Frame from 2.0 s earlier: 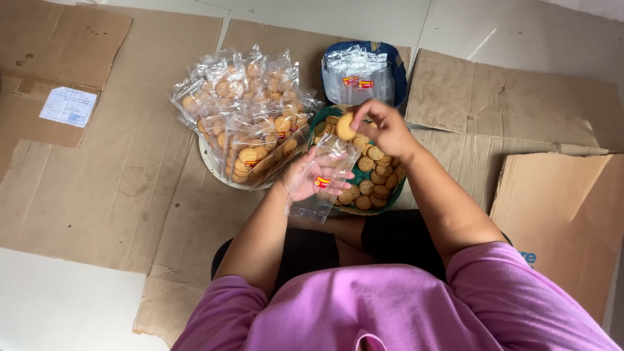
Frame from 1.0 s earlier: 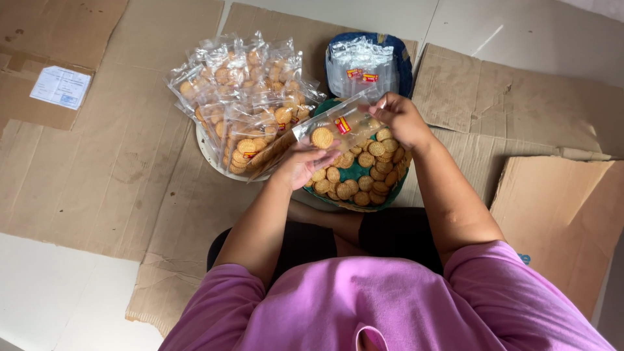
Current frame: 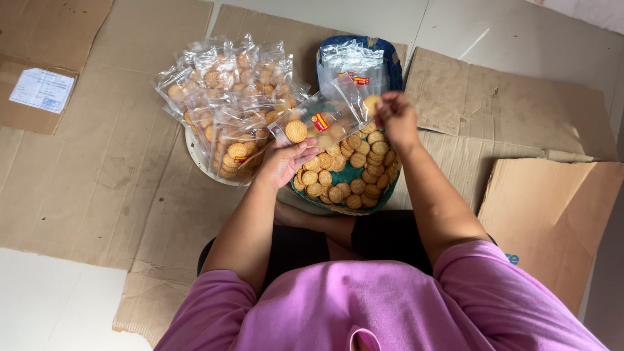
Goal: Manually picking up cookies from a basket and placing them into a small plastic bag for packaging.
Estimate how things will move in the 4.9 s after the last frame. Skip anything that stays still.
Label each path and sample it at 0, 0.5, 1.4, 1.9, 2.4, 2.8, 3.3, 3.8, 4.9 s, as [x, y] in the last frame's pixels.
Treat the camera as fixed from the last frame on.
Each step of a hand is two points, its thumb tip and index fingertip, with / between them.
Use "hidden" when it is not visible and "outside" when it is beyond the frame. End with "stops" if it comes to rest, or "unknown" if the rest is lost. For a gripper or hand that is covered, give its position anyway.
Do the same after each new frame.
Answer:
clear plastic bag with red label: [317, 119] [321, 120] [329, 135] [326, 129] [324, 137] [325, 137] [334, 122] [311, 120] [314, 127]
round golden cookie: [295, 131] [298, 131] [306, 140] [301, 127] [303, 131] [298, 135] [304, 126] [282, 126] [284, 124]
round golden cookie: [372, 105] [349, 118] [329, 134] [323, 131] [318, 147] [313, 144] [318, 134] [297, 131] [300, 135]
left hand: [304, 144]/[305, 137] [306, 144]/[306, 136] [314, 153]/[317, 146] [303, 135]/[311, 140] [305, 135]/[301, 135] [305, 137]/[305, 133] [298, 134]/[301, 123] [280, 126]/[280, 121] [282, 126]/[284, 118]
right hand: [380, 103]/[383, 97] [361, 103]/[363, 99] [353, 147]/[342, 128] [340, 138]/[336, 119] [332, 147]/[327, 137] [336, 148]/[328, 138] [343, 126]/[339, 125] [352, 129]/[351, 111] [349, 130]/[350, 136]

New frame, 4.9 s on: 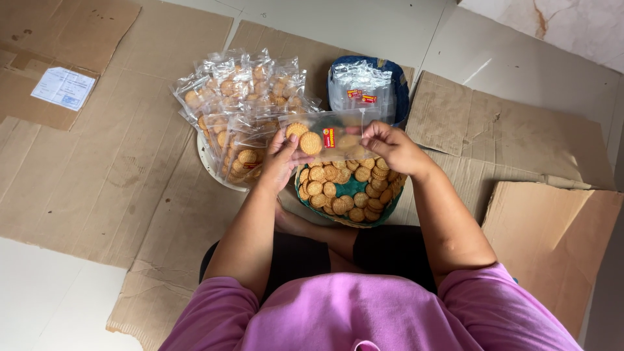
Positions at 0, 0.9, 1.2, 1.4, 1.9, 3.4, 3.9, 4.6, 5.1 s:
clear plastic bag with red label: [326, 137] [330, 147] [329, 148] [329, 152] [332, 149] [344, 134] [326, 145] [328, 143] [336, 135]
round golden cookie: [296, 132] [304, 139] [303, 141] [306, 147] [311, 147] [312, 132] [304, 140] [302, 142] [308, 135]
round golden cookie: [311, 143] [315, 152] [313, 154] [311, 161] [315, 158] [317, 145] [311, 151] [308, 152] [311, 148]
left hand: [293, 134]/[295, 127] [304, 139]/[302, 128] [301, 139]/[301, 131] [306, 141]/[310, 131] [306, 139]/[314, 130] [315, 142]/[304, 138] [316, 148]/[306, 139] [307, 137]/[307, 138] [312, 142]/[305, 136]
right hand: [360, 142]/[361, 147] [332, 169]/[331, 149] [331, 163]/[328, 152] [331, 169]/[325, 156] [337, 158]/[335, 151] [358, 149]/[361, 145] [352, 163]/[351, 160] [361, 155]/[359, 155] [365, 141]/[368, 139]

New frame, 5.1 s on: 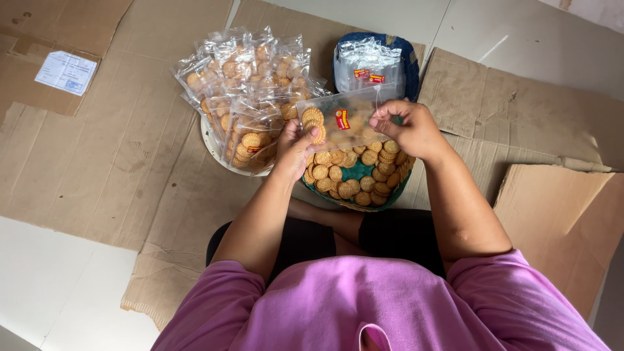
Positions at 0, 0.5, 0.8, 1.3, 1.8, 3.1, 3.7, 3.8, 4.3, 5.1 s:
clear plastic bag with red label: [340, 119] [342, 122] [333, 125] [343, 123] [342, 134] [338, 148] [339, 146] [340, 144] [340, 143] [346, 133]
round golden cookie: [312, 119] [314, 119] [306, 122] [319, 132] [312, 133] stops
round golden cookie: [315, 133] [318, 134] [309, 138] [328, 144] [317, 148] [318, 156] [319, 155] stops
left hand: [316, 127]/[308, 120] [319, 122]/[316, 121] [312, 126]/[305, 124] [319, 129]/[322, 125] [322, 134]/[322, 118] [324, 137]/[330, 124] [324, 137]/[329, 123] [325, 139]/[329, 122] [327, 135]/[336, 122] [322, 136]/[326, 115]
right hand: [371, 125]/[373, 123] [370, 134]/[368, 135] [358, 138]/[360, 136] [374, 115]/[369, 115] [368, 142]/[379, 145] [343, 169]/[360, 167] [343, 166]/[368, 163] [346, 164]/[370, 160] [346, 160]/[345, 158] [374, 135]/[370, 132]

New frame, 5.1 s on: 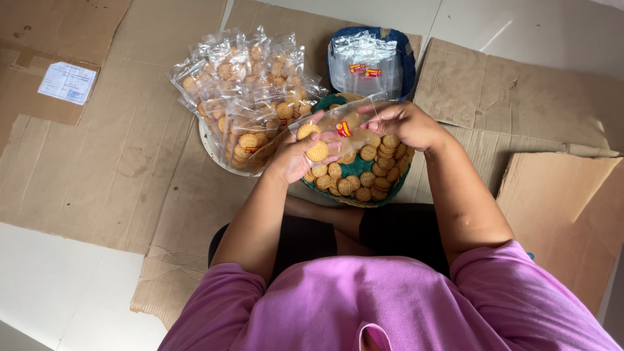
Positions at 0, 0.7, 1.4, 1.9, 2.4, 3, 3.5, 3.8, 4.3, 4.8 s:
clear plastic bag with red label: [339, 129] [315, 103] [318, 117] [319, 119] [329, 129] [336, 138] [334, 136] [333, 138] [332, 138] [331, 132]
round golden cookie: [308, 134] [284, 115] [285, 123] [287, 124] [298, 129] [305, 135] stops
round golden cookie: [317, 150] [296, 133] [293, 141] [294, 141] [303, 146] [309, 152] [308, 152] [306, 154] [307, 153] [313, 152]
round golden cookie: hidden hidden hidden [352, 114] [340, 131] [329, 143] [325, 137] [323, 140] [322, 137] [323, 132]
left hand: [316, 134]/[319, 112] [285, 115]/[292, 106] [289, 123]/[293, 112] [292, 123]/[295, 112] [304, 128]/[309, 117] [324, 146]/[319, 122] [324, 148]/[318, 126] [323, 147]/[318, 126] [322, 146]/[316, 134] [326, 146]/[320, 133]
right hand: [368, 130]/[363, 127] [331, 168]/[315, 149] [369, 148]/[369, 139] [362, 104]/[360, 101] [370, 131]/[365, 128] [357, 148]/[348, 140] [353, 142]/[345, 137] [351, 149]/[344, 140] [349, 147]/[342, 139] [332, 137]/[340, 127]

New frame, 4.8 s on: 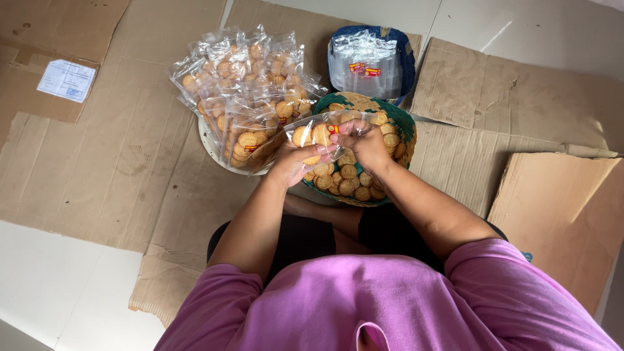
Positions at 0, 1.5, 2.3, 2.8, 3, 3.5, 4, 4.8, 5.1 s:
clear plastic bag with red label: [330, 135] [330, 131] [305, 114] [311, 121] [316, 123] [318, 124] [333, 131] stops
round golden cookie: [302, 137] [296, 132] [272, 124] [278, 126] [282, 127] [283, 127] [299, 130] stops
round golden cookie: [311, 155] [306, 151] [286, 142] [291, 145] [293, 147] [294, 147] [308, 152] stops
round golden cookie: [322, 135] [314, 130] [288, 119] [294, 123] [299, 125] [300, 125] [316, 131] stops
round golden cookie: hidden hidden hidden [362, 109] [372, 89] [358, 106] [339, 138] [333, 142] [328, 144]
left hand: [324, 149]/[319, 136] [309, 129]/[311, 134] [281, 117]/[287, 117] [286, 121]/[294, 121] [293, 123]/[299, 124] [295, 124]/[300, 126] [311, 128]/[315, 132] [316, 129]/[316, 136] [316, 128]/[318, 133]
right hand: [330, 139]/[339, 130] [345, 127]/[345, 133] [341, 171]/[349, 165] [369, 111]/[373, 99] [373, 91]/[386, 84] [361, 104]/[370, 97] [357, 138]/[347, 120] [347, 139]/[351, 133] [345, 141]/[347, 135]

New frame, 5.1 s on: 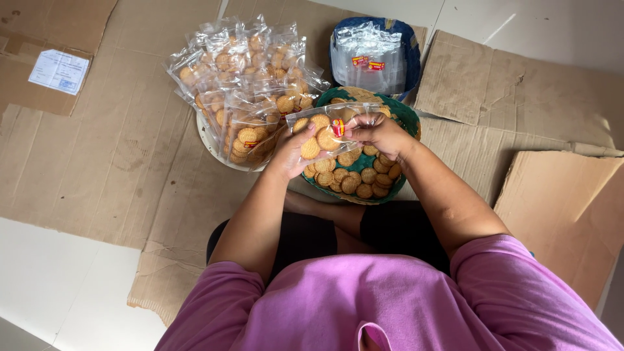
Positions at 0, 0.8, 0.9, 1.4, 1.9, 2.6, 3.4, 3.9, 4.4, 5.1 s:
round golden cookie: [329, 138] [323, 141] [326, 144] [322, 139] [322, 144] stops
left hand: [316, 122]/[318, 128] [319, 125]/[315, 126] [320, 130]/[317, 129] [318, 129]/[312, 128] [318, 130]/[313, 129] [326, 138]/[321, 128] [321, 132]/[316, 123] stops
right hand: [345, 135]/[347, 129] [352, 147]/[347, 136] [351, 152]/[345, 138] [348, 153]/[340, 140] [348, 157]/[347, 150] [353, 159]/[340, 143] [356, 136]/[351, 137] [345, 138]/[340, 139] [356, 160]/[344, 151] [360, 151]/[353, 147]

